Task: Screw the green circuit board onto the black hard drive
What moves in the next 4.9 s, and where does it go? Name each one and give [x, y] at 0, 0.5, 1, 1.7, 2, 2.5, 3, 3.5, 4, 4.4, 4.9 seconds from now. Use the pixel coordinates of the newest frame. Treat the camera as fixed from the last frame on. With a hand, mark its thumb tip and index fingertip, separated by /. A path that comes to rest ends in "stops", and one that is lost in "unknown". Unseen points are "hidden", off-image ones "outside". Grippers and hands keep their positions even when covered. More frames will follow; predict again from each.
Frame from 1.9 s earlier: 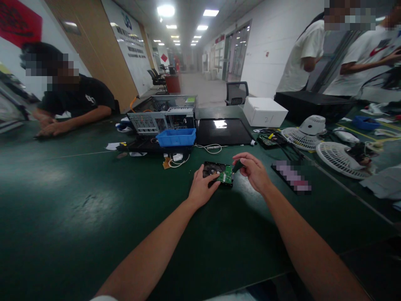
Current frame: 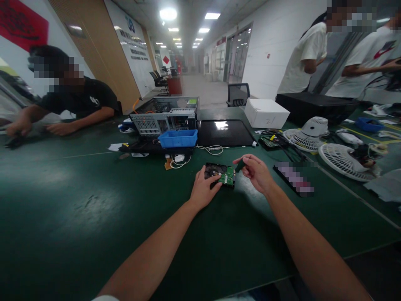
left hand: [220, 183]/[219, 176] [193, 169]/[194, 167] [191, 172]/[192, 173] [192, 172]/[193, 173] [196, 168]/[197, 168] [228, 181]/[228, 181] [227, 181]/[227, 183] [223, 179]/[224, 175] [221, 184]/[221, 171] [218, 184]/[222, 178] [218, 182]/[222, 176]

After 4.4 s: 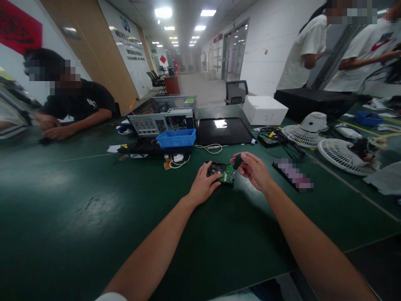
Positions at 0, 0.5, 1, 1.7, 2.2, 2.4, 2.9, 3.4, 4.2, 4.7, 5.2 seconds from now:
black hard drive with green circuit board: [220, 173] [219, 172] [219, 172] [219, 172] [219, 172] [220, 172] [222, 172] [222, 181] [224, 185] stops
left hand: [218, 182]/[221, 176] [218, 180]/[221, 173] [218, 180]/[221, 174] [219, 178]/[221, 174] [220, 180]/[222, 175] [223, 181]/[222, 176] [226, 182]/[228, 168] [227, 175]/[222, 169] [218, 174]/[220, 173] stops

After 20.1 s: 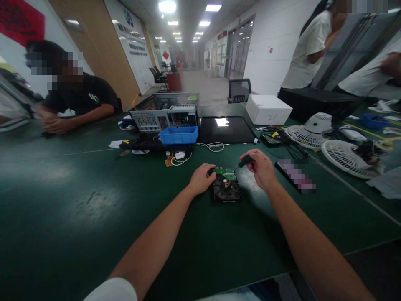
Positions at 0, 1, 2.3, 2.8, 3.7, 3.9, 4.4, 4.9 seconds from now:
left hand: [214, 173]/[217, 167] [214, 173]/[217, 166] [214, 173]/[217, 167] [214, 173]/[216, 166] [189, 169]/[188, 170] [189, 173]/[189, 172] [197, 170]/[198, 173] [230, 178]/[231, 179]
right hand: [250, 154]/[248, 157] [247, 154]/[243, 158] [245, 154]/[242, 155] [245, 154]/[240, 154] [253, 149]/[249, 151] stops

